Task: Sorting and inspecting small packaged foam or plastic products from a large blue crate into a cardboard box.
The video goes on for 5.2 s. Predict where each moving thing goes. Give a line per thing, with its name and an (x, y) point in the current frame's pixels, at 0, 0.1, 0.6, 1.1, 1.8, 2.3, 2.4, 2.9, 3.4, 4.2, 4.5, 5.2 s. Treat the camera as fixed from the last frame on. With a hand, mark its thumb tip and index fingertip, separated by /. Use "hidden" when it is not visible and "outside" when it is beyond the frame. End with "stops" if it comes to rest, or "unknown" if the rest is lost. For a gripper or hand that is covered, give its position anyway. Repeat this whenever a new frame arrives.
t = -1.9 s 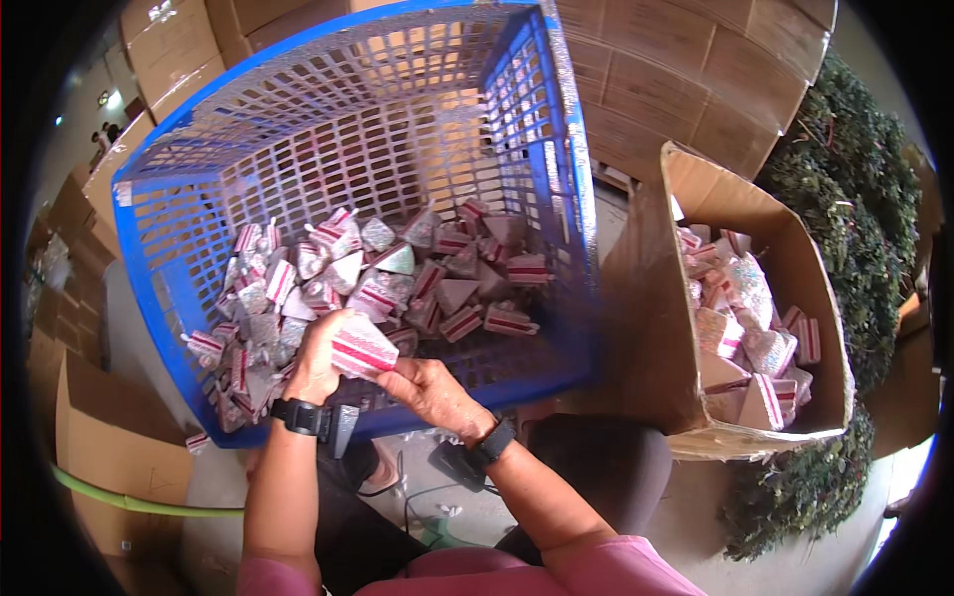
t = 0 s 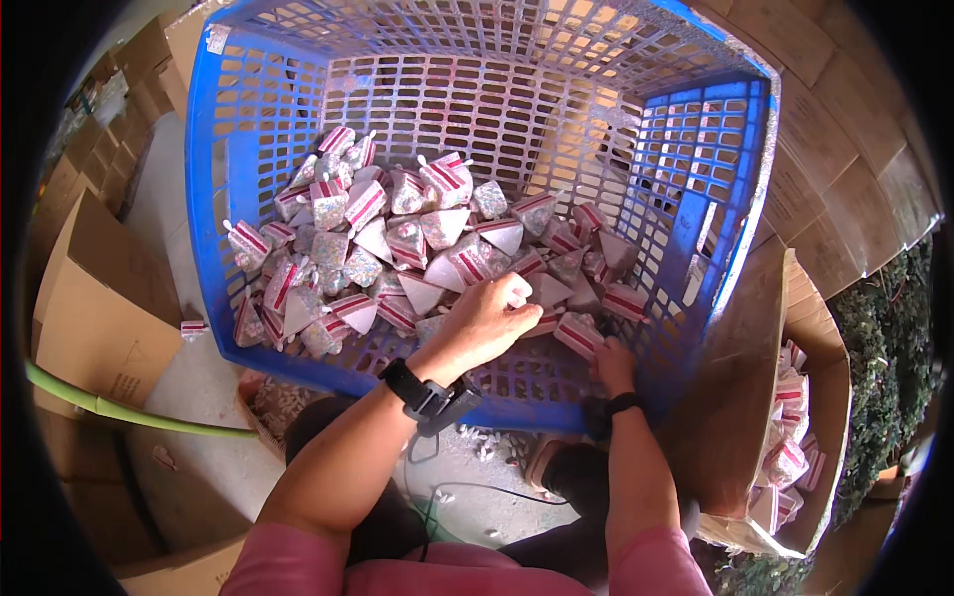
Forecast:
striped foam cake slice: (578, 334) (569, 320) (515, 323) (509, 303) (518, 360) (833, 358) (821, 405) (821, 405) hidden hidden hidden hidden
striped foam cake slice: (626, 302) (626, 302) (626, 302) (626, 302) (626, 302) (626, 302) (626, 302) (611, 299) (597, 295) (587, 321) (573, 343) (817, 402)
left hand: (537, 309)/(522, 296) (533, 298)/(511, 290) (508, 269)/(519, 291) (495, 260)/(508, 285) (535, 313)/(531, 318) (534, 311)/(527, 311) (551, 334)/(544, 332) (540, 380)/(539, 354) (542, 349)/(530, 331) (563, 376)/(542, 368) (552, 398)/(537, 394) (504, 392)/(503, 377)
right hand: (597, 347)/(599, 352) (590, 331)/(586, 341) (547, 338)/(544, 371) (831, 405)/(827, 335) (557, 340)/(539, 322) (811, 407)/(808, 320) (725, 328)/(704, 293) (618, 300)/(623, 288) (600, 293)/(597, 289) (626, 321)/(588, 302) (607, 319)/(573, 315) (583, 304)/(581, 302)

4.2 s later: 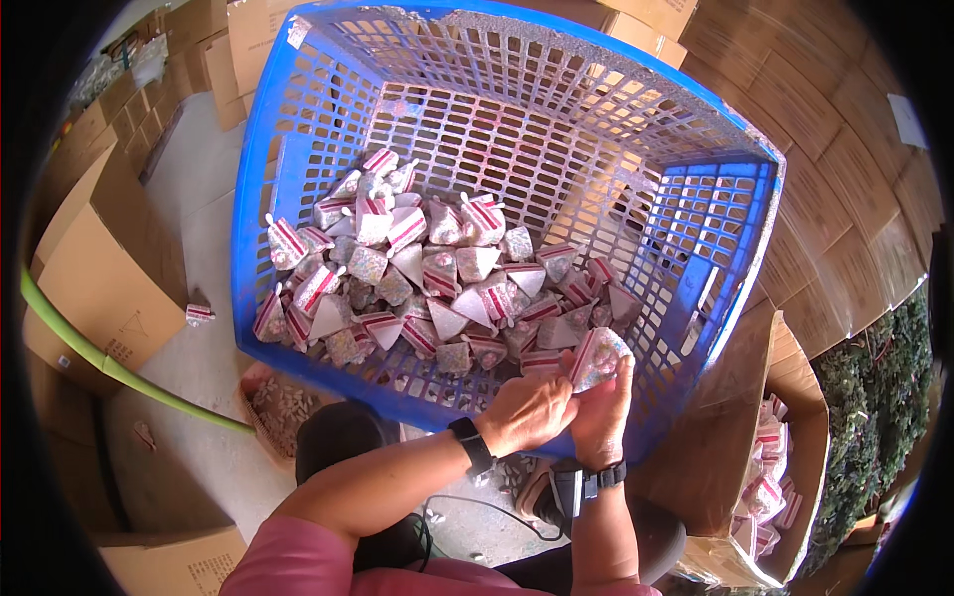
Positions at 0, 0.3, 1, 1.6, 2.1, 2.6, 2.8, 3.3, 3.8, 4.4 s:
striped foam cake slice: (596, 358) (580, 377) (794, 436) hidden hidden hidden hidden hidden hidden hidden
striped foam cake slice: (543, 362) (543, 362) (543, 362) (534, 377) (573, 353) (714, 355) (811, 424) hidden hidden hidden
striped foam cake slice: (558, 332) (558, 332) (558, 332) (558, 332) (558, 332) (558, 332) (558, 332) (529, 341) (509, 347) (547, 381)
left hand: (571, 404)/(553, 395) (559, 423)/(546, 419) (513, 417)/(513, 403) (520, 409)/(512, 402) (549, 396)/(535, 398) (520, 410)/(513, 408) (500, 397)/(498, 392) (507, 422)/(509, 413) (507, 381)/(488, 377) (565, 382)/(544, 391)
right hand: (631, 358)/(598, 341) (612, 357)/(582, 352) (588, 345)/(584, 343) (548, 382)/(550, 388) (590, 368)/(557, 348) (734, 374)/(703, 340) (768, 385)/(744, 333) (484, 360)/(481, 340) (506, 368)/(515, 339) (548, 400)/(561, 366)

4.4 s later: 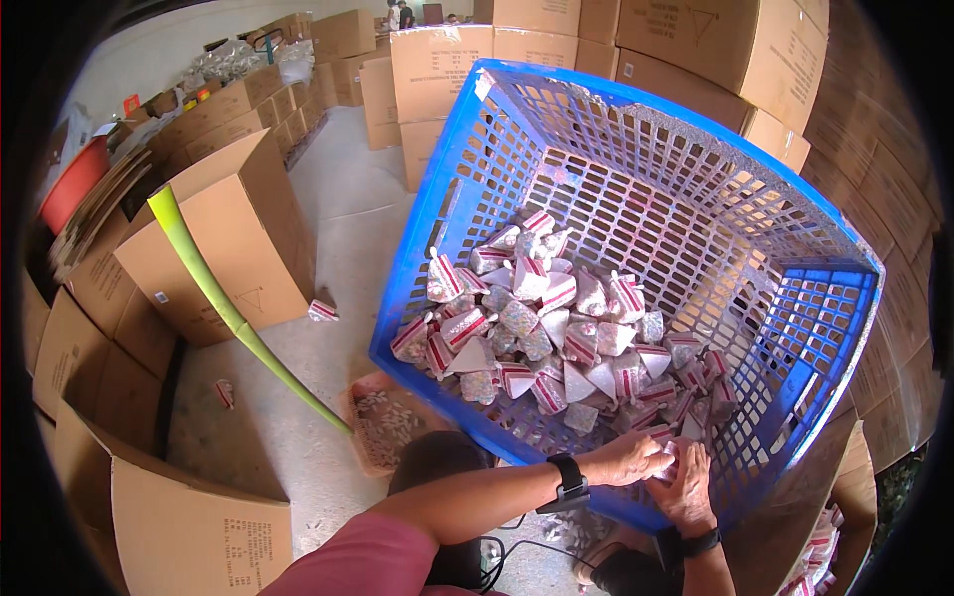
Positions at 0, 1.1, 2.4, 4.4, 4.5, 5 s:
striped foam cake slice: (581, 417) (582, 418) (664, 470) hidden hidden hidden
striped foam cake slice: (655, 437) (655, 437) (655, 437) (663, 441) (655, 451) (875, 487)
left hand: (675, 460)/(653, 465) (600, 535)/(595, 533) (636, 506)/(630, 497) (633, 470)/(625, 462) (632, 484)/(626, 476) (623, 480)/(629, 472)
right hand: (651, 475)/(672, 446) (579, 439)/(591, 409) (685, 442)/(664, 441) (699, 431)/(672, 421) (688, 435)/(658, 433) (855, 521)/(866, 449)

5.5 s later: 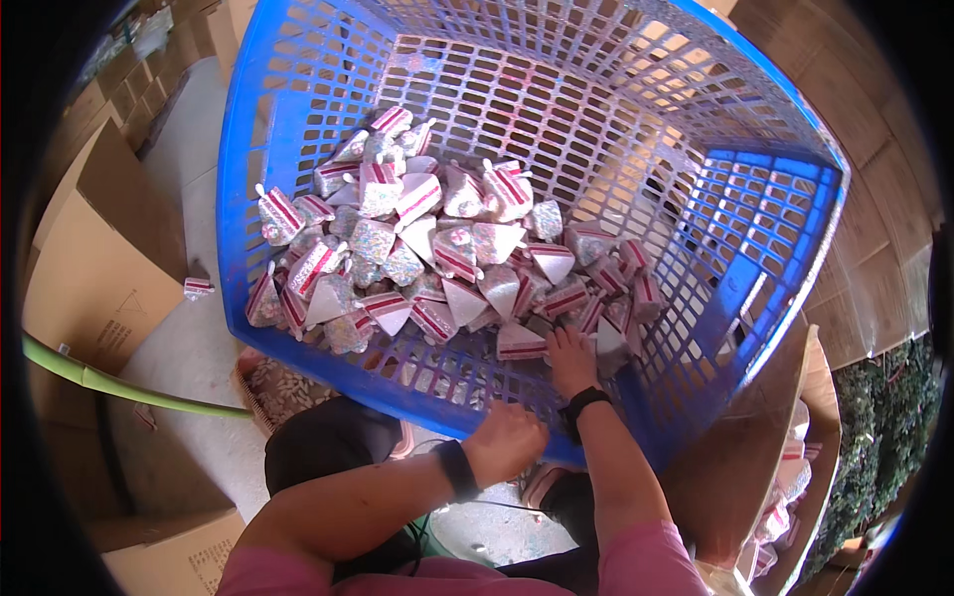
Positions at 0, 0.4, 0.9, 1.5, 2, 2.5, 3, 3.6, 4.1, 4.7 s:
striped foam cake slice: (582, 351) (583, 349) (587, 350) (793, 390) hidden hidden hidden hidden hidden hidden
striped foam cake slice: (520, 343) (520, 343) (520, 343) (520, 343) (534, 337) (548, 332) (595, 317) (556, 344) (569, 358) (587, 377)
striped foam cake slice: (455, 252) (455, 252) (455, 252) (455, 252) (455, 252) (455, 252) (455, 252) (455, 252) (459, 249) (537, 288)
left hand: (521, 443)/(525, 434) (529, 425)/(530, 417) (551, 394)/(530, 386) (545, 434)/(546, 425) (542, 455)/(541, 450) (546, 421)/(542, 415) (566, 358)/(551, 350) (506, 374)/(503, 364) (473, 388)/(467, 384) (506, 313)/(511, 328)
right hand: (554, 359)/(551, 334) (583, 344)/(590, 342) (600, 342)/(584, 330) (800, 418)/(790, 357) (527, 367)/(531, 331) (551, 322)/(553, 318) (616, 320)/(579, 303) (564, 315)/(548, 314) (466, 284)/(481, 281) (518, 353)/(524, 344)

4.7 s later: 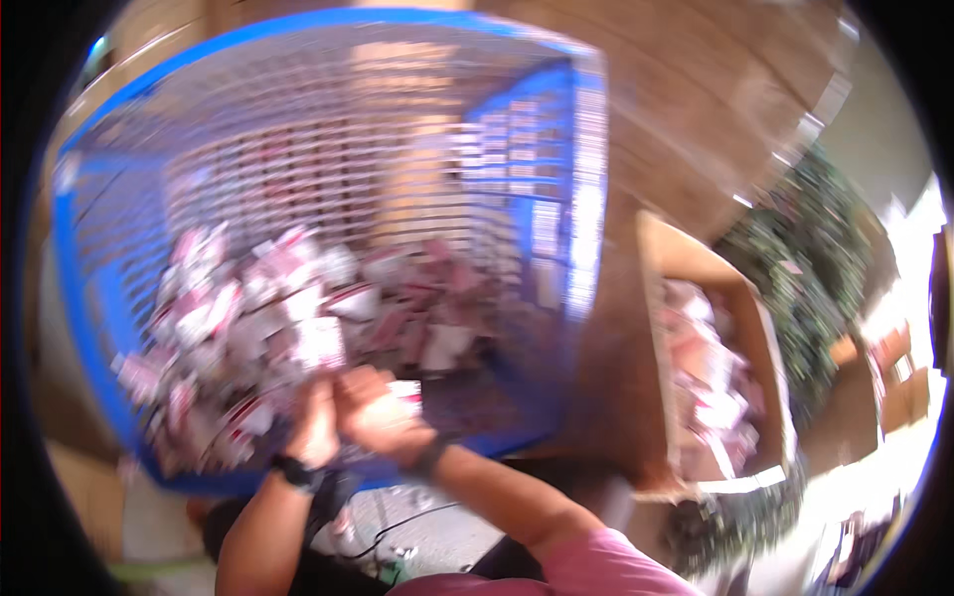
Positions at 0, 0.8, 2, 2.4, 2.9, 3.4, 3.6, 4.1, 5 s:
large blue crate: (335, 246) (335, 246) (298, 270) (312, 265) (333, 300) (353, 301) (326, 288) (308, 268) (278, 276)
striped foam cake slice: (402, 396) (427, 438) hidden hidden hidden hidden hidden hidden hidden
striped foam cake slice: (317, 346) (393, 393) (750, 378) hidden hidden hidden hidden hidden hidden
left hand: (321, 375)/(335, 384) (352, 403)/(343, 421) (384, 467)/(385, 439) (355, 462)/(374, 435) (372, 483)/(383, 462) (388, 488)/(393, 463) (391, 478)/(396, 455) (438, 449)/(434, 440) unknown
right hand: (345, 404)/(346, 393) (403, 385)/(382, 364) (758, 433)/(699, 402) unknown

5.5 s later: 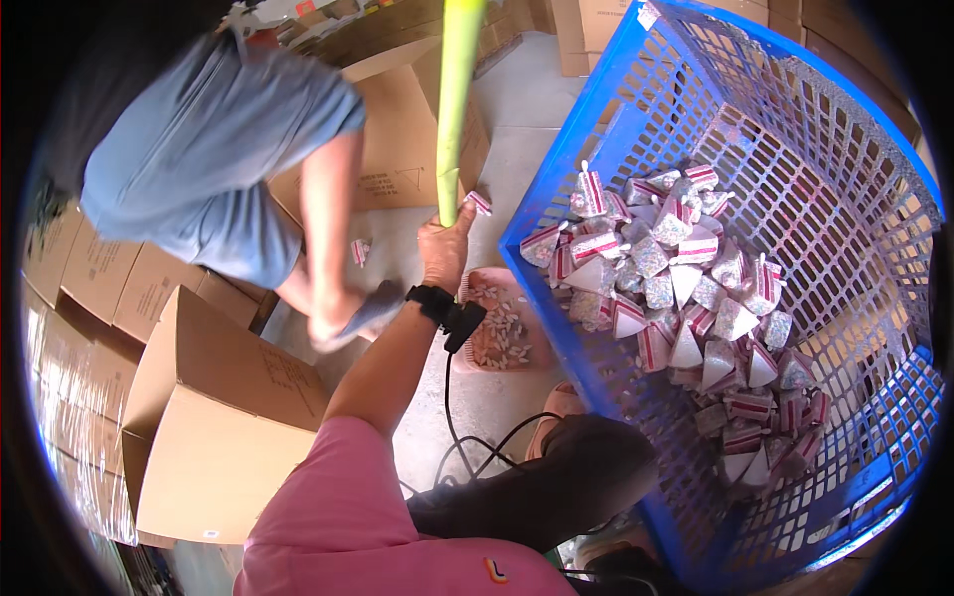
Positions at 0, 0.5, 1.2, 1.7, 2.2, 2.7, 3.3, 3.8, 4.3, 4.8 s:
green plastic stalk: (449, 179) (406, 184) (405, 191) (409, 178) (388, 175) stops
left hand: (469, 205)/(468, 218) (442, 199)/(440, 226) (437, 209)/(439, 220) (495, 273)/(491, 265) (821, 224)/(824, 220) (806, 298)/(804, 292) (723, 466)/(723, 455) (699, 475)/(703, 464) (716, 415)/(715, 406) (711, 417)/(712, 404)
right hand: (560, 595)/(564, 593) outside outside outside (672, 560)/(688, 539) (781, 440)/(768, 438) (543, 498)/(531, 503) (492, 515)/(489, 509) (598, 451)/(577, 456) (750, 470)/(756, 486)

